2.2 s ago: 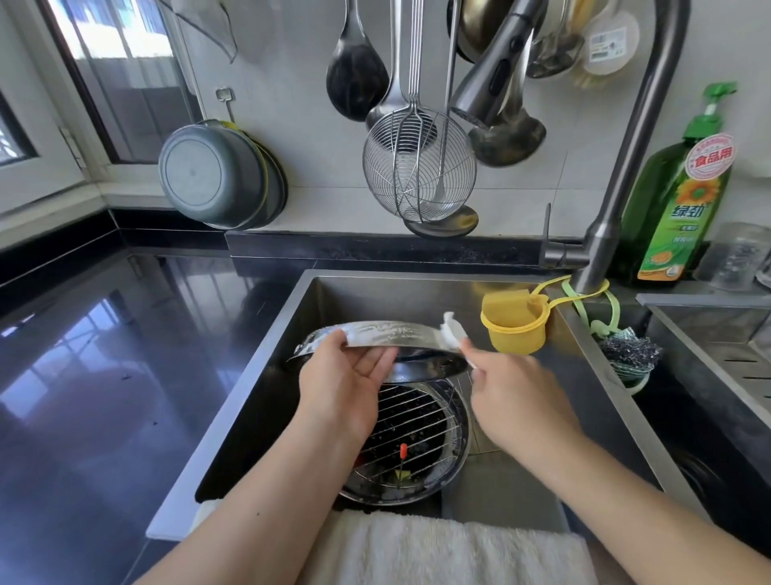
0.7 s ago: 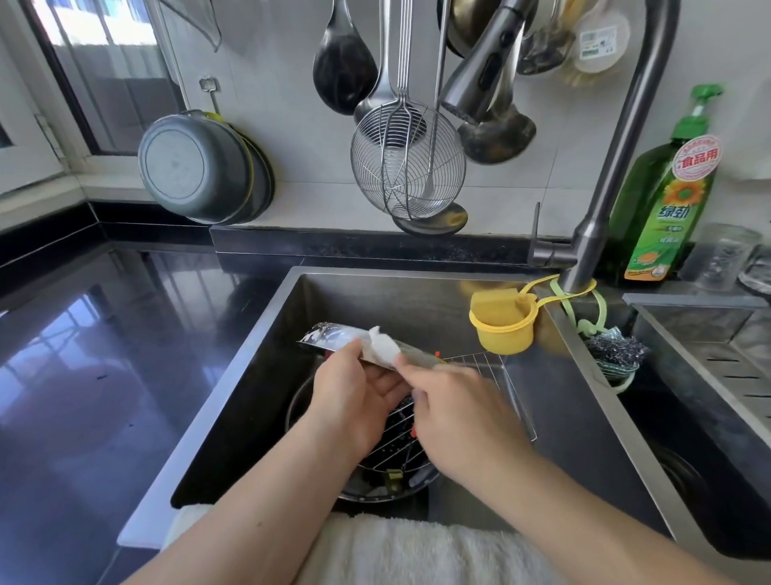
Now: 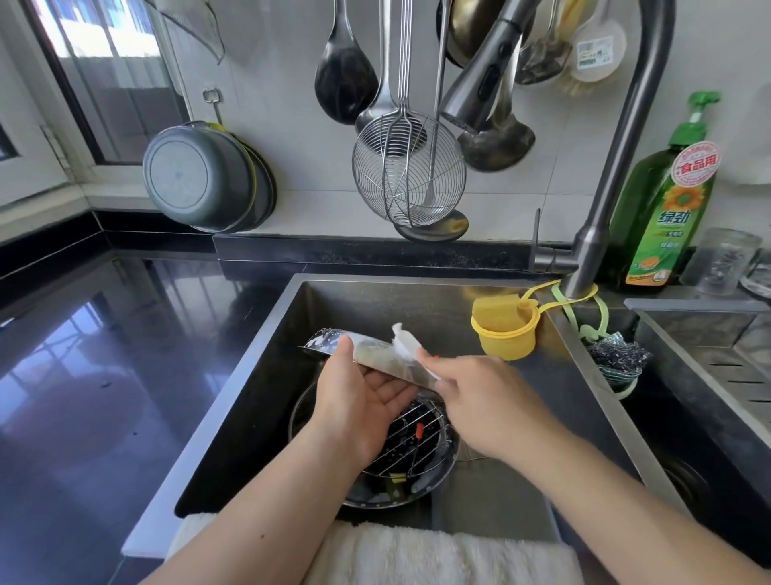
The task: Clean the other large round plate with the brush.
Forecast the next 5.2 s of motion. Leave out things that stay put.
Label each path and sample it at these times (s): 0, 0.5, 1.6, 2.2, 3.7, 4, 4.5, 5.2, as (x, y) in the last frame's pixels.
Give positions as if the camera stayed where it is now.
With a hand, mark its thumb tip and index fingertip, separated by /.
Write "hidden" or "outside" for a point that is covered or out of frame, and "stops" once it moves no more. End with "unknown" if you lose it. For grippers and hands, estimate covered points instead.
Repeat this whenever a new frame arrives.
small white cleaning brush: (411, 346) (340, 341) (350, 327) (396, 360) (432, 351) (417, 348) (451, 361) (429, 354)
left hand: (352, 338)/(395, 350) (386, 360)/(401, 342) (383, 384)/(397, 353) (379, 347)/(402, 350) (352, 338)/(383, 341) (359, 344)/(382, 341) (345, 344)/(364, 337) (332, 332)/(356, 330)
right hand: (440, 370)/(409, 337) (370, 337)/(336, 325) (390, 319)/(346, 322) (427, 392)/(395, 356) (457, 378)/(435, 340) (445, 377)/(420, 340) (478, 390)/(450, 351) (457, 386)/(430, 349)

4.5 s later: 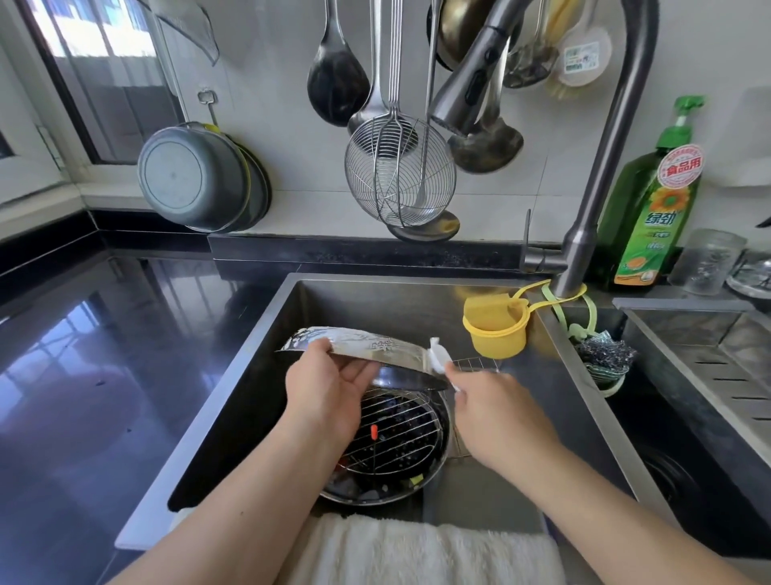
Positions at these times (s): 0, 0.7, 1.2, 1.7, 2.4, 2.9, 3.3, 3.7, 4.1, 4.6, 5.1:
large round stainless steel plate: (366, 355) (365, 352) (366, 354) (366, 347) (362, 354) (363, 351) (363, 348) (370, 341) (382, 344) (373, 349) (370, 357)
small white cleaning brush: (441, 359) (419, 352) (388, 367) (389, 368) (414, 367) (392, 357) (386, 357) (378, 352) (378, 343) (382, 359) (421, 358)
left hand: (337, 343)/(356, 336) (324, 331)/(348, 329) (350, 347)/(377, 350) (335, 325)/(376, 337) (330, 340)/(358, 341) (351, 339)/(388, 350) (346, 329)/(389, 344) (347, 321)/(391, 343) (348, 319)/(394, 340) (344, 320)/(385, 341) (337, 327)/(365, 342)
right hand: (467, 387)/(440, 350) (446, 384)/(420, 348) (419, 396)/(388, 357) (422, 391)/(387, 358) (450, 391)/(416, 356) (421, 388)/(393, 350) (417, 391)/(389, 352) (406, 390)/(377, 346) (414, 376)/(383, 332) (417, 386)/(384, 349) (458, 383)/(426, 348)

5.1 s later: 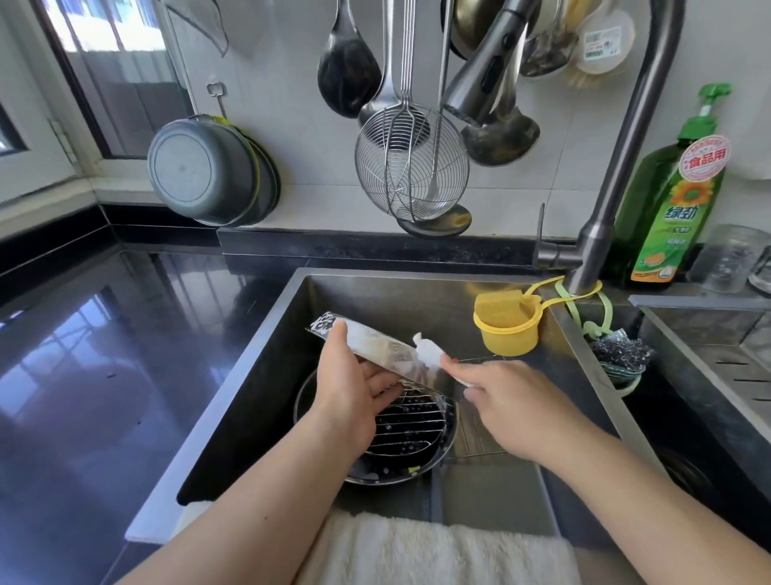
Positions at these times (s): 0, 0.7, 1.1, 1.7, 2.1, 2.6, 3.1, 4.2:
small white cleaning brush: (431, 355) (411, 337) (449, 364) (403, 344) (395, 356) (412, 373) (395, 360) (381, 354)
left hand: (347, 322)/(375, 337) (372, 337)/(387, 338) (348, 344)/(361, 340) (347, 347)/(362, 340) (357, 345)/(370, 338) (328, 323)/(358, 316) (365, 329)/(398, 343) (354, 331)/(394, 349)
right hand: (469, 380)/(436, 344) (436, 376)/(413, 329) (469, 392)/(450, 350) (424, 378)/(407, 333) (435, 386)/(398, 346) (457, 391)/(418, 363) (431, 387)/(396, 350) (421, 384)/(383, 349)

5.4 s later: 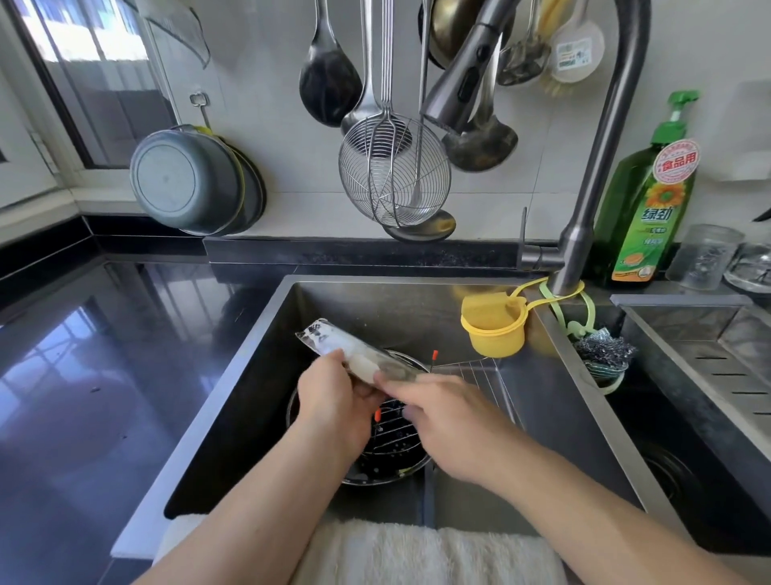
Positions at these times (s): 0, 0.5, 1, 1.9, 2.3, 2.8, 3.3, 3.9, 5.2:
large round stainless steel plate: (363, 357) (357, 362) (364, 358) (382, 374) (419, 400) (413, 411) (409, 399) (390, 378) (287, 366)
small white cleaning brush: (365, 369) (397, 365) (444, 355) (378, 378) (392, 346) (438, 315) (394, 347) (401, 349) (312, 379)
left hand: (347, 353)/(364, 352) (319, 355)/(323, 348) (306, 355)/(310, 349) (296, 325)/(321, 352) (344, 310)/(357, 352) (356, 319)/(370, 360) (325, 320)/(351, 354) (297, 326)/(329, 349) (157, 353)/(192, 362)
right hand: (407, 399)/(370, 363) (438, 390)/(403, 356) (466, 381)/(440, 344) (425, 400)/(382, 366) (429, 381)/(397, 343) (456, 349)/(438, 307) (433, 374)/(405, 339) (431, 373)/(398, 343) (361, 394)/(316, 364)

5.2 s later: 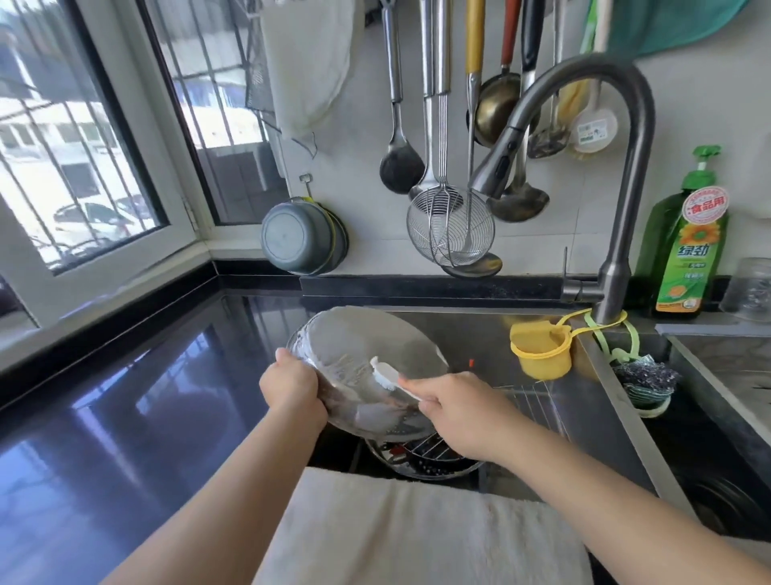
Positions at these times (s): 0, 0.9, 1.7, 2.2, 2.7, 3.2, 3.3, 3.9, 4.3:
large round stainless steel plate: (369, 372) (357, 410) (266, 399) stops
small white cleaning brush: (389, 378) (344, 395) (260, 410) (251, 417) (301, 409) (288, 398) (318, 378) (321, 364) (261, 398)
left hand: (284, 357)/(306, 364) (313, 376)/(312, 368) (230, 388)/(214, 396) (218, 402)/(207, 379) (216, 394)/(195, 375) stops
right hand: (424, 391)/(392, 367) (375, 407)/(342, 387) (306, 408)/(258, 403) (290, 429)/(250, 408) (345, 431)/(298, 403) (329, 407)/(292, 391) (347, 389)/(318, 372) (338, 373)/(323, 364) (304, 399)/(272, 396)

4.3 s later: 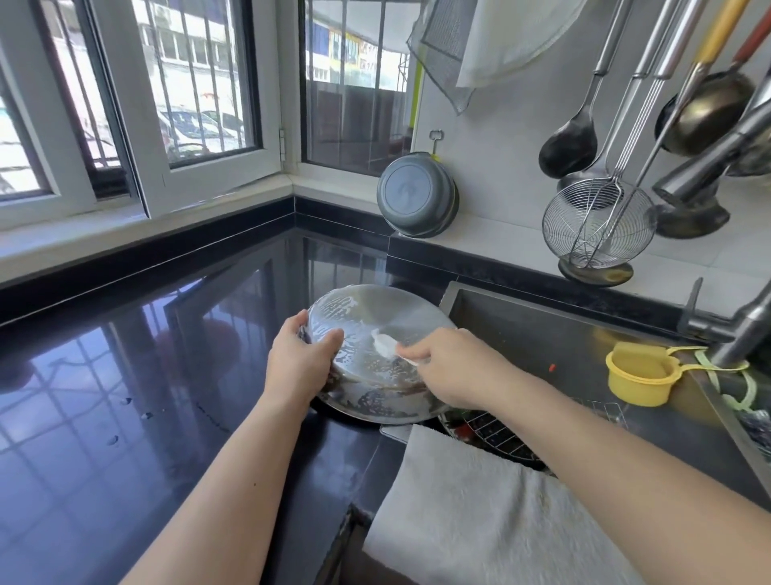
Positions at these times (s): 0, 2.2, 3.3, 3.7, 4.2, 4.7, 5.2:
small white cleaning brush: (390, 347) (340, 292) (401, 299) (426, 293) (423, 300) (436, 323) (455, 344)
right hand: (439, 361)/(398, 349) (371, 287)/(366, 291) (433, 300)/(410, 300) (447, 296)/(443, 302) (450, 302)/(422, 304) (466, 325)/(440, 319) (490, 351)/(461, 338)

